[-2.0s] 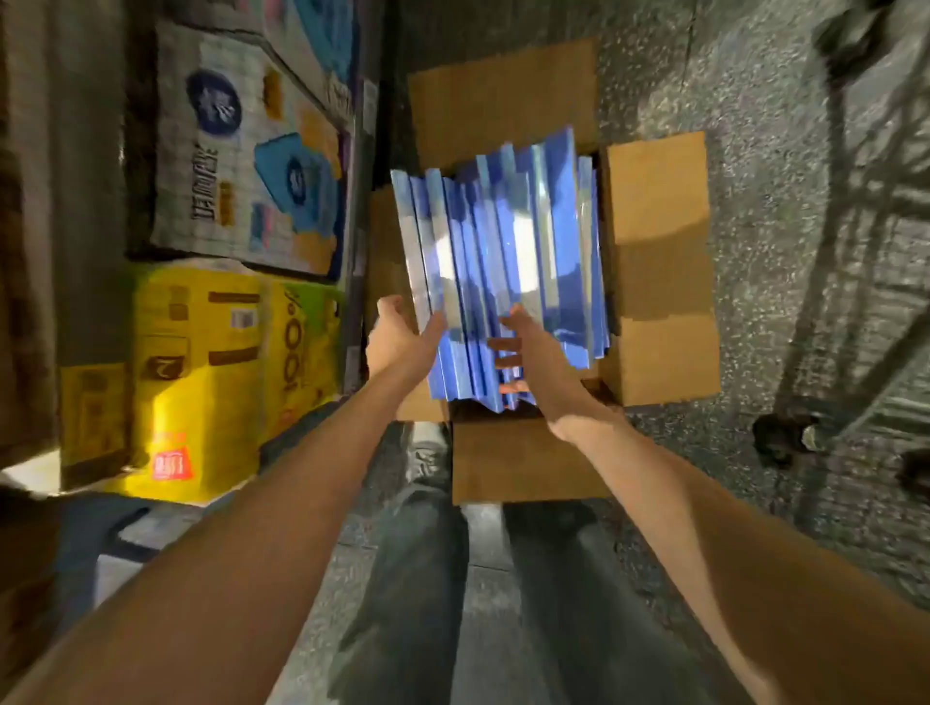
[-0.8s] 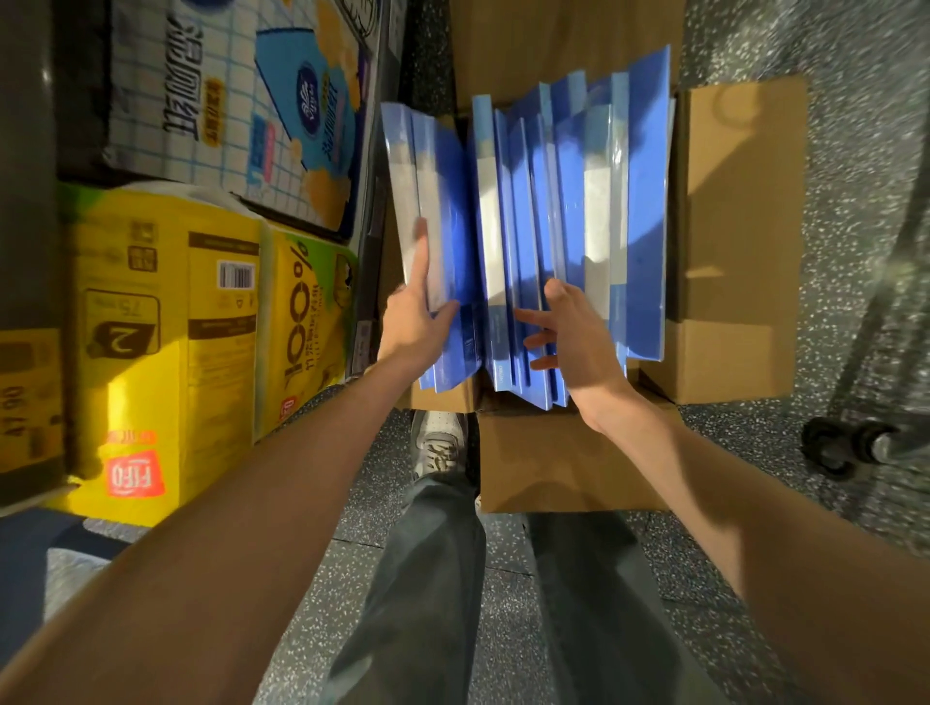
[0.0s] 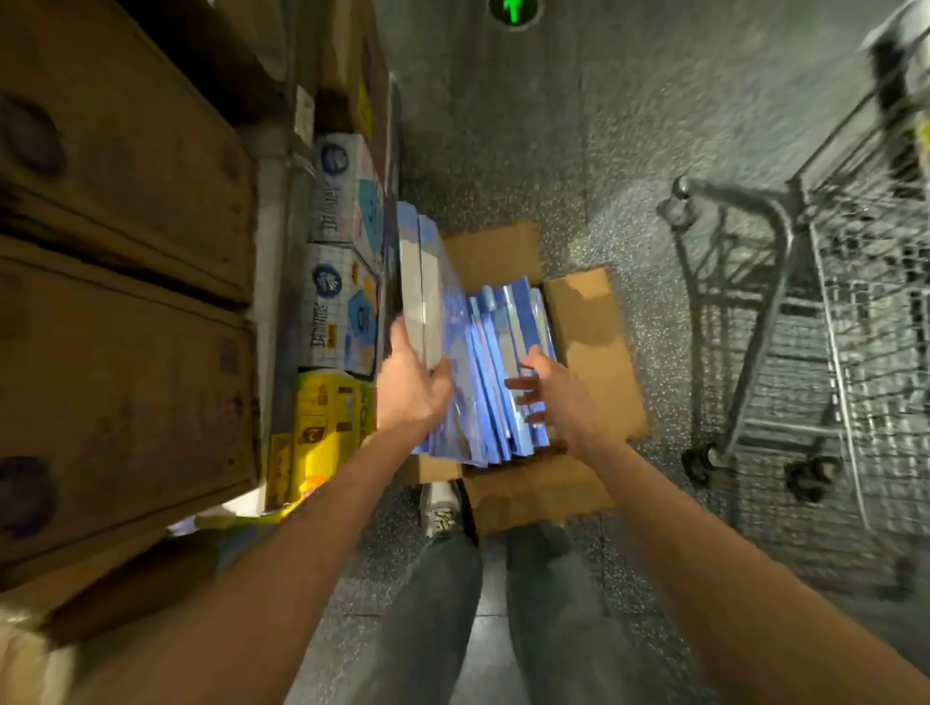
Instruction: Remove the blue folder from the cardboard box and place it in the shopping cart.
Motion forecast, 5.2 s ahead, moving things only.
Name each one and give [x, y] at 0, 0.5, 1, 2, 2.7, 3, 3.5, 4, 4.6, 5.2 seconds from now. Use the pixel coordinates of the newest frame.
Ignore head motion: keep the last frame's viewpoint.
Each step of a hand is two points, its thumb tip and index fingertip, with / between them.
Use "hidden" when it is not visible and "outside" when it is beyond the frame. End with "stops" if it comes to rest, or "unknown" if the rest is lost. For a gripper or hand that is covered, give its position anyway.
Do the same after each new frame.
pair of blue A4 folders: [437, 331] [753, 319] outside outside outside outside outside stops
left hand: [442, 359]/[404, 317] [825, 334]/[767, 208] unknown
right hand: [528, 353]/[512, 366] [907, 402]/[824, 405] outside outside outside outside outside outside outside outside

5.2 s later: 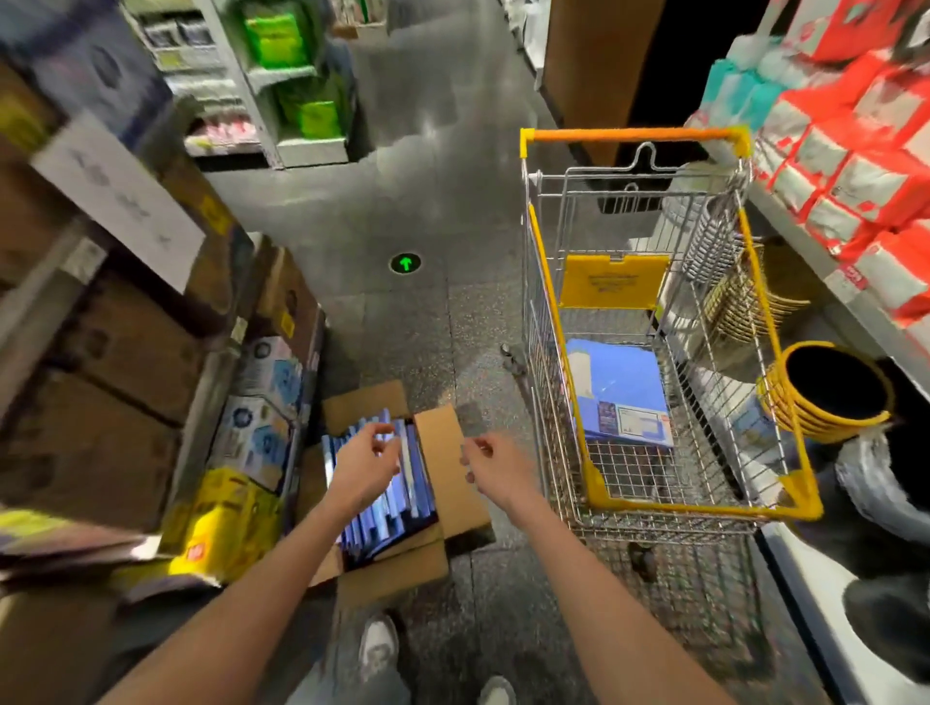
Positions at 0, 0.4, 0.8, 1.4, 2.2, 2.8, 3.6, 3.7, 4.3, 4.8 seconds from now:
pair of blue A4 folders: [334, 472] [334, 472] [334, 472] [334, 472] [319, 486] [323, 489] [280, 446] [287, 435] [407, 463] [556, 458]
left hand: [397, 434]/[393, 429] [296, 439]/[294, 439] [287, 445]/[283, 449] [326, 479]/[316, 481] [316, 498]/[314, 501] [327, 496]/[313, 495] [269, 433]/[258, 440] [273, 421]/[263, 429] [359, 437]/[367, 433] [505, 402]/[510, 411]
right hand: [464, 442]/[459, 455] [342, 438]/[341, 449] [320, 441]/[320, 455] [340, 486]/[340, 496] [337, 491]/[334, 503] [345, 495]/[333, 510] [316, 459]/[321, 485] [321, 455]/[320, 479] [459, 493]/[467, 531] [632, 512]/[635, 516]

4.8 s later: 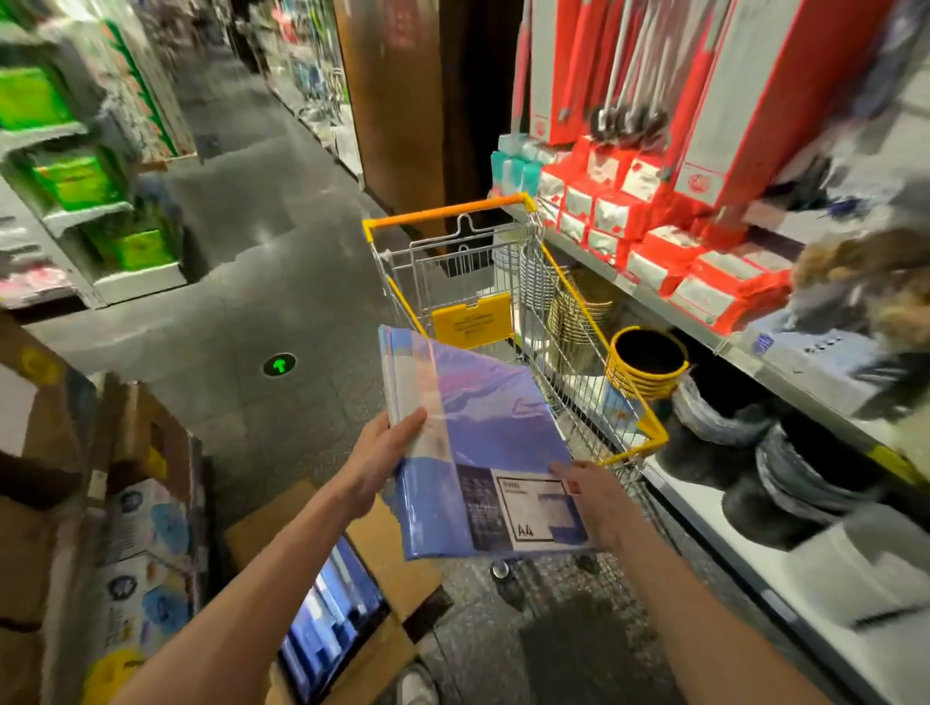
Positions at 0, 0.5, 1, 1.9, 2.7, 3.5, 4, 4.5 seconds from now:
pair of blue A4 folders: [477, 451] [519, 383] [528, 380] [508, 410] [514, 406] stops
left hand: [422, 414]/[428, 423] [467, 349]/[463, 359] [493, 341]/[485, 353] [484, 385]/[477, 390] [495, 360]/[493, 358] [389, 446]/[388, 445] [289, 537]/[291, 536] [200, 578]/[202, 582]
right hand: [545, 470]/[549, 474] [572, 387]/[575, 393] [577, 393]/[577, 387] [556, 401]/[560, 402] [532, 383]/[533, 384] [436, 444]/[434, 447] [350, 524]/[355, 535] [242, 562]/[244, 571]

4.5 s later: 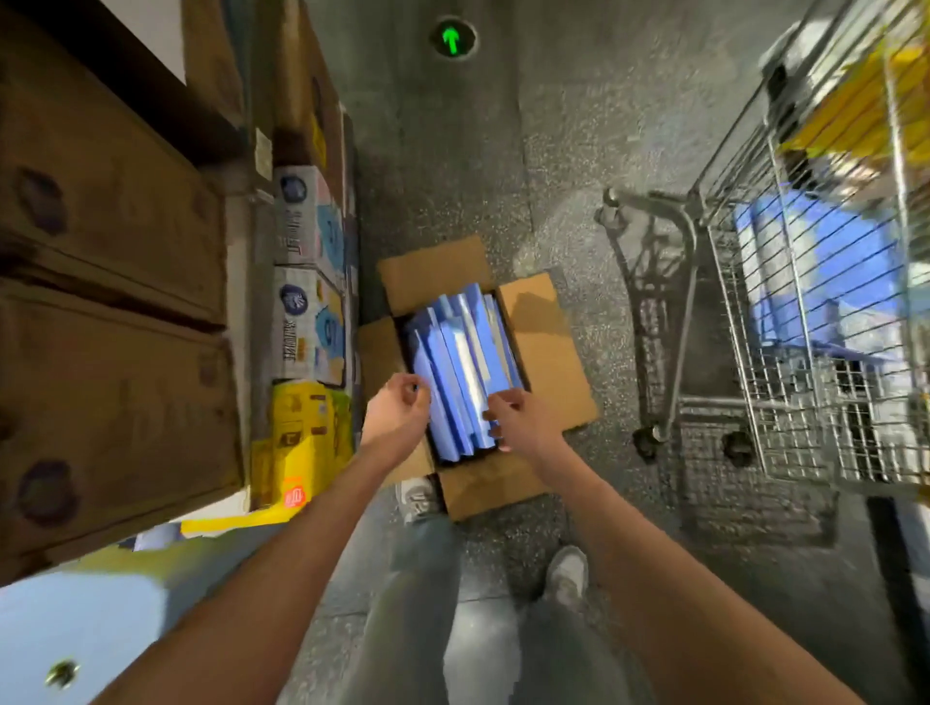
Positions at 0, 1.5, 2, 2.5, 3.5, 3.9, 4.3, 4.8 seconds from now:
pair of blue A4 folders: [436, 390] [413, 396] [410, 395] [401, 401] [552, 310] [710, 367] outside outside
left hand: [424, 383]/[422, 384] [398, 398]/[402, 407] [419, 390]/[401, 393] [397, 395]/[384, 397] [566, 319]/[556, 331] [780, 398]/[741, 395] outside outside
right hand: [489, 396]/[486, 405] [437, 386]/[426, 405] [443, 394]/[423, 408] [458, 396]/[440, 415] [673, 338]/[655, 357] outside/[880, 461] outside outside

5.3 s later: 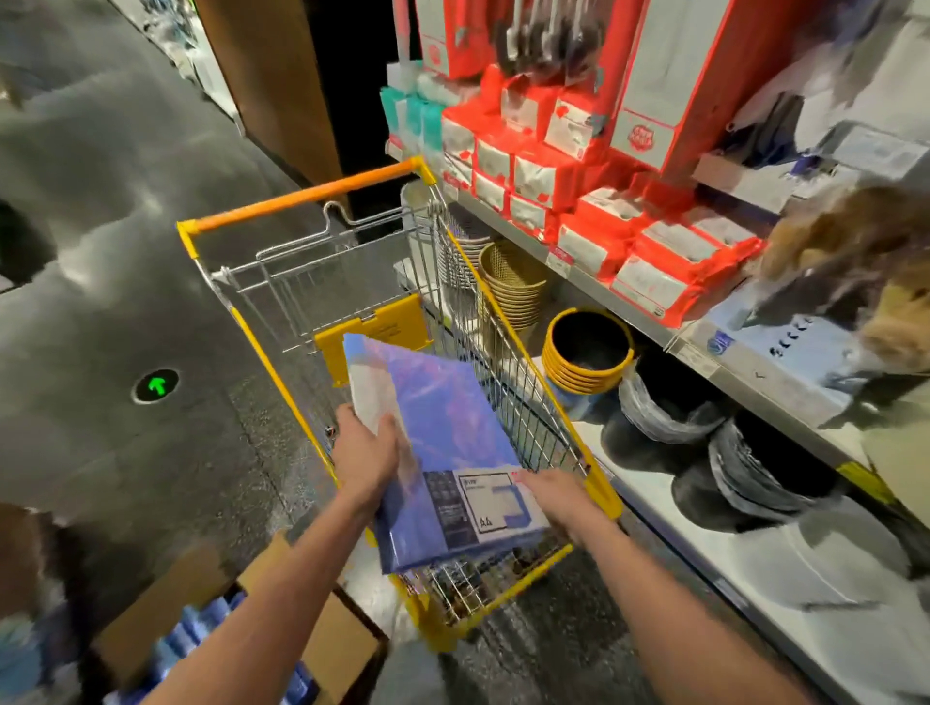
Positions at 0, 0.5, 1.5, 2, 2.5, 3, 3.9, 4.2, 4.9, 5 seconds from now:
pair of blue A4 folders: [436, 454] [444, 449] [453, 424] stops
left hand: [384, 416]/[363, 417] [419, 395]/[399, 394] [389, 390]/[386, 388] [230, 545]/[242, 538] outside outside outside outside outside outside
right hand: [512, 467]/[521, 504] [476, 433]/[476, 445] [432, 413]/[431, 423] [321, 549]/[312, 562] outside outside outside outside outside outside

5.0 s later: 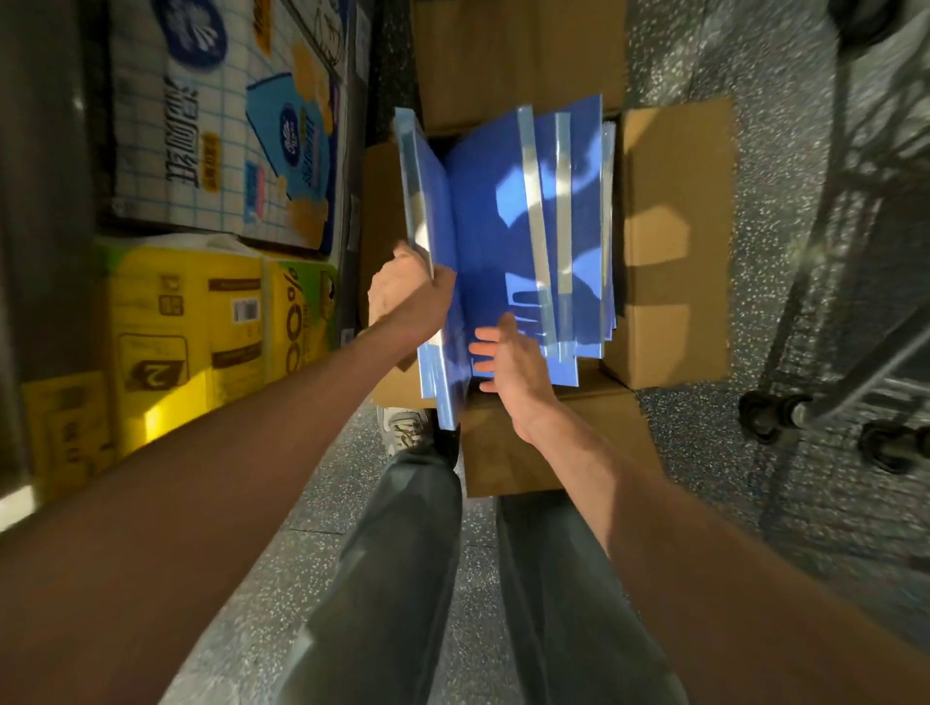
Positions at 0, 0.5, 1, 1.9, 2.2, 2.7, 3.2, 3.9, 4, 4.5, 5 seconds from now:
pair of blue A4 folders: [433, 265] [504, 311] hidden hidden hidden hidden outside outside outside stops
left hand: [435, 263]/[408, 264] [470, 227]/[374, 256] unknown
right hand: [504, 313]/[470, 332] [681, 338]/[635, 380] unknown

